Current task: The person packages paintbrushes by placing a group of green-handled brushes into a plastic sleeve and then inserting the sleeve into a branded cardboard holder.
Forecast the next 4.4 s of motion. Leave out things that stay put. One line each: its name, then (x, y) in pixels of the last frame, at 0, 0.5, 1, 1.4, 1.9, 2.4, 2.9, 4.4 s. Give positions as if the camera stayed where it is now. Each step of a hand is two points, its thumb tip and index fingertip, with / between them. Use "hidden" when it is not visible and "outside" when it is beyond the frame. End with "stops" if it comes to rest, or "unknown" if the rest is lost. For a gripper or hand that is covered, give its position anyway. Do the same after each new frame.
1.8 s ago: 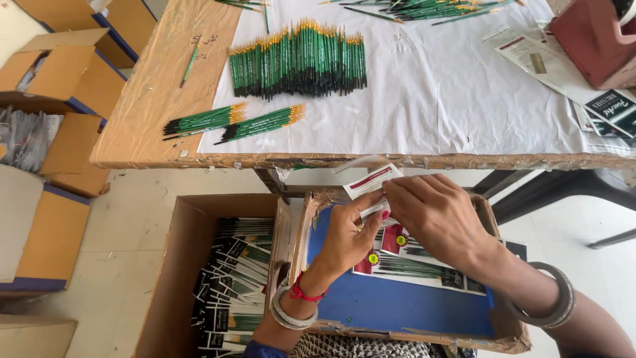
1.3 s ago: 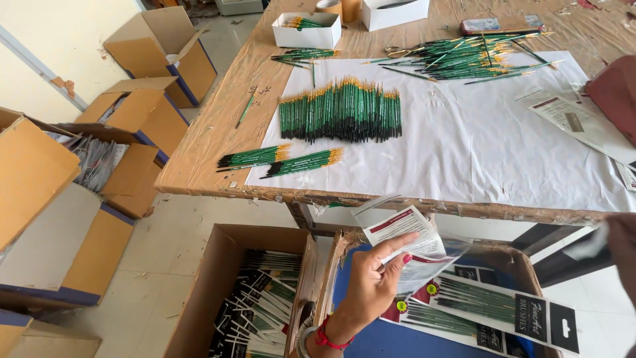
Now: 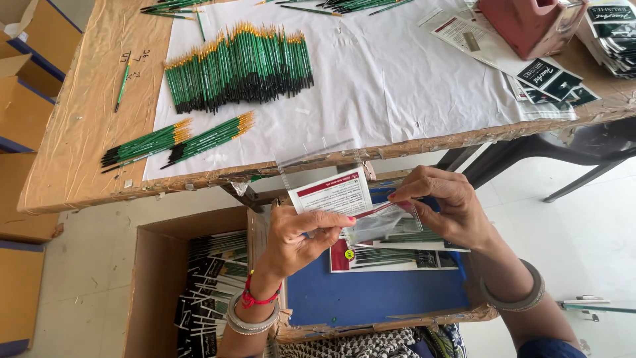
brush sleeve with printed card: (383, 223) (388, 253) (377, 220) (414, 212) (412, 221) stops
brush sleeve with printed card: (333, 199) (342, 206) (338, 189) (309, 200) (318, 255) (319, 262) (322, 260) (332, 211)
left hand: (339, 227)/(347, 223) (344, 235)/(355, 230) (352, 218)/(344, 213) (328, 213)/(316, 194) (311, 222)/(301, 196) (307, 249)/(308, 242) (306, 250)/(308, 243) (336, 210)/(328, 204)
right hand: (408, 207)/(396, 201) (415, 212)/(412, 218) (390, 218)/(397, 207) (408, 217)/(409, 202) (319, 234)/(318, 212) (247, 169)/(243, 161) (226, 151)/(223, 130) (337, 189)/(326, 155)

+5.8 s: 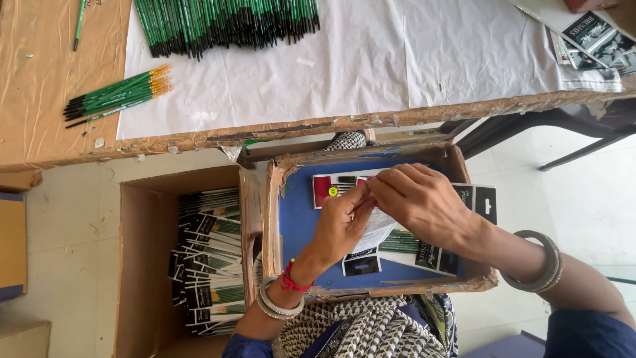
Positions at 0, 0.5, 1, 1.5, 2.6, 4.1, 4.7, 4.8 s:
brush sleeve with printed card: (368, 231) (371, 212) (358, 222) (361, 222) (430, 193) hidden hidden hidden
left hand: (373, 201)/(379, 186) (367, 203)/(374, 182) (345, 203)/(346, 196) (350, 215)/(349, 208) (404, 187)/(410, 178) outside outside outside
right hand: (381, 198)/(372, 175) (505, 158)/(502, 139) (396, 199)/(395, 199) (386, 210)/(384, 205) unknown

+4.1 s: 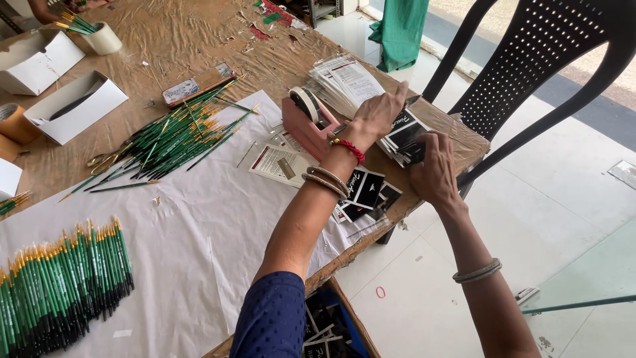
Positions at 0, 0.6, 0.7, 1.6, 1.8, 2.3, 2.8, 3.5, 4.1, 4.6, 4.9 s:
stack of empty printed sleeves: (373, 104) (377, 105) (375, 106) (395, 131) (423, 167) (335, 187) (304, 316) outside outside outside outside
left hand: (387, 117)/(396, 101) (396, 138)/(387, 127) (396, 143)/(388, 128) (451, 156)/(441, 164) (465, 190)/(461, 185) (318, 226)/(326, 195) outside outside outside outside outside
right hand: (424, 164)/(419, 137) (427, 163)/(421, 134) (427, 163)/(420, 135) (409, 165)/(423, 157) (413, 174)/(420, 155) outside/(333, 310) (304, 330)/(297, 296) outside outside outside outside

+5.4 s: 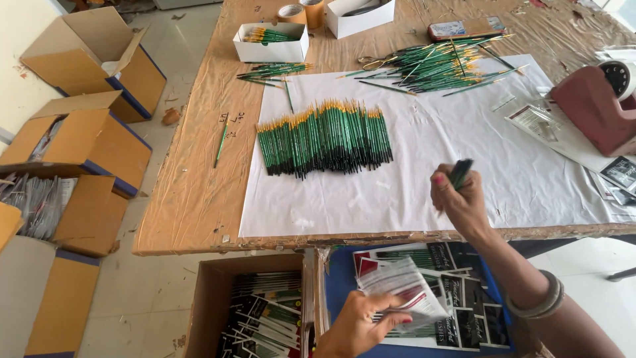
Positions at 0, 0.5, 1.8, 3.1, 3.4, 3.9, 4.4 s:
small bundle of green brushes: (457, 179) (505, 252) hidden hidden hidden hidden hidden
stack of empty printed sleeves: (402, 293) (437, 261) (406, 238) (420, 221) (431, 220) (421, 218) (423, 224)
brush sleeve with printed card: hidden hidden (433, 274) (445, 253) (464, 247) (445, 258) (447, 262)
left hand: (408, 317)/(406, 305) (431, 267)/(440, 252) (417, 265)/(391, 207) (432, 259)/(437, 232) (437, 265)/(449, 236) (425, 246)/(432, 225) (409, 258)/(423, 253)
right hand: (432, 180)/(433, 198) (470, 239)/(464, 255) (428, 287)/(420, 285) (439, 250)/(435, 229) (499, 229)/(495, 220) (467, 244)/(463, 241) (474, 246)/(469, 250)

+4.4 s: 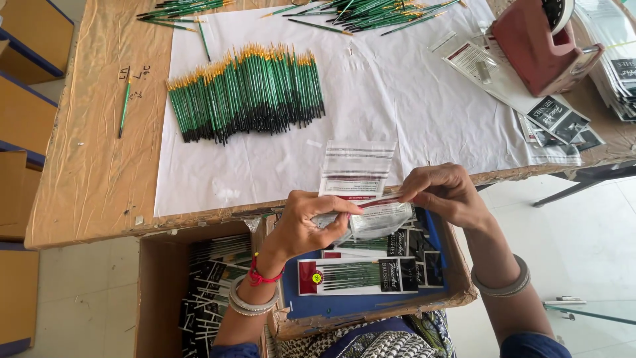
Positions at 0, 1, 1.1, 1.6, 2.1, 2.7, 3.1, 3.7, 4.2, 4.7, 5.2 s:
brush sleeve with printed card: (358, 275) (358, 275) (358, 275) (358, 275) (356, 261) (390, 274) stops
stack of empty printed sleeves: (355, 181) (349, 190) (339, 190) (364, 222) (383, 249) (392, 242) stops
brush sleeve with printed card: (378, 219) (365, 259) (365, 259) (356, 254) (356, 229) (361, 232) stops
large row of green brushes: (246, 94) (246, 94) (246, 94) (246, 94) (246, 94) (246, 94) (263, 101) (268, 90) (336, 83) (357, 81) (351, 75)
left hand: (347, 216)/(358, 211) (358, 209)/(356, 192) (349, 207)/(346, 194) (329, 267)/(307, 241) (331, 271)/(322, 259) (296, 171)/(294, 172) (223, 89)/(190, 96) (247, 53)/(200, 68) (334, 52)/(288, 51) (287, 53)/(275, 66) (353, 111)/(335, 58)
right hand: (412, 196)/(407, 202) (370, 241)/(370, 201) (372, 228)/(367, 213) (392, 220)/(373, 209) (372, 250)/(356, 244) (335, 71)/(354, 78) (293, 63)/(333, 62) (278, 63)/(322, 61) (338, 54)/(375, 56) (398, 69)/(434, 59) (440, 62)/(448, 63)

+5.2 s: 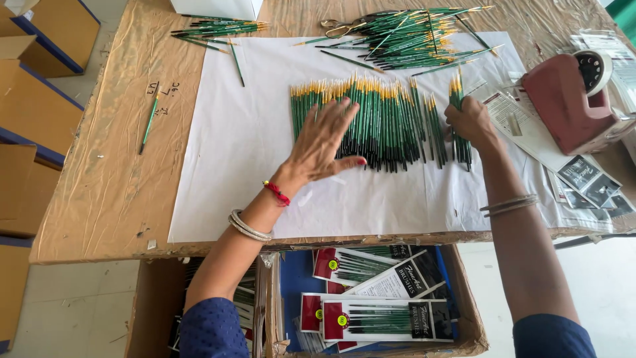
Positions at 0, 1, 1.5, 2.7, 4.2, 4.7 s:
thick bunch of green brushes: (460, 124) (409, 182) (403, 181) (404, 181) (404, 184) (385, 203)
left hand: (358, 156)/(345, 102) (408, 202)/(411, 196) (408, 211)/(409, 197) (404, 206)/(410, 196) (399, 179)/(402, 171) (376, 85)/(383, 83)
right hand: (448, 111)/(456, 113) (386, 204)/(383, 196) (382, 208)/(380, 199) (381, 208)/(380, 200) (379, 210)/(378, 201) (371, 220)/(364, 217)

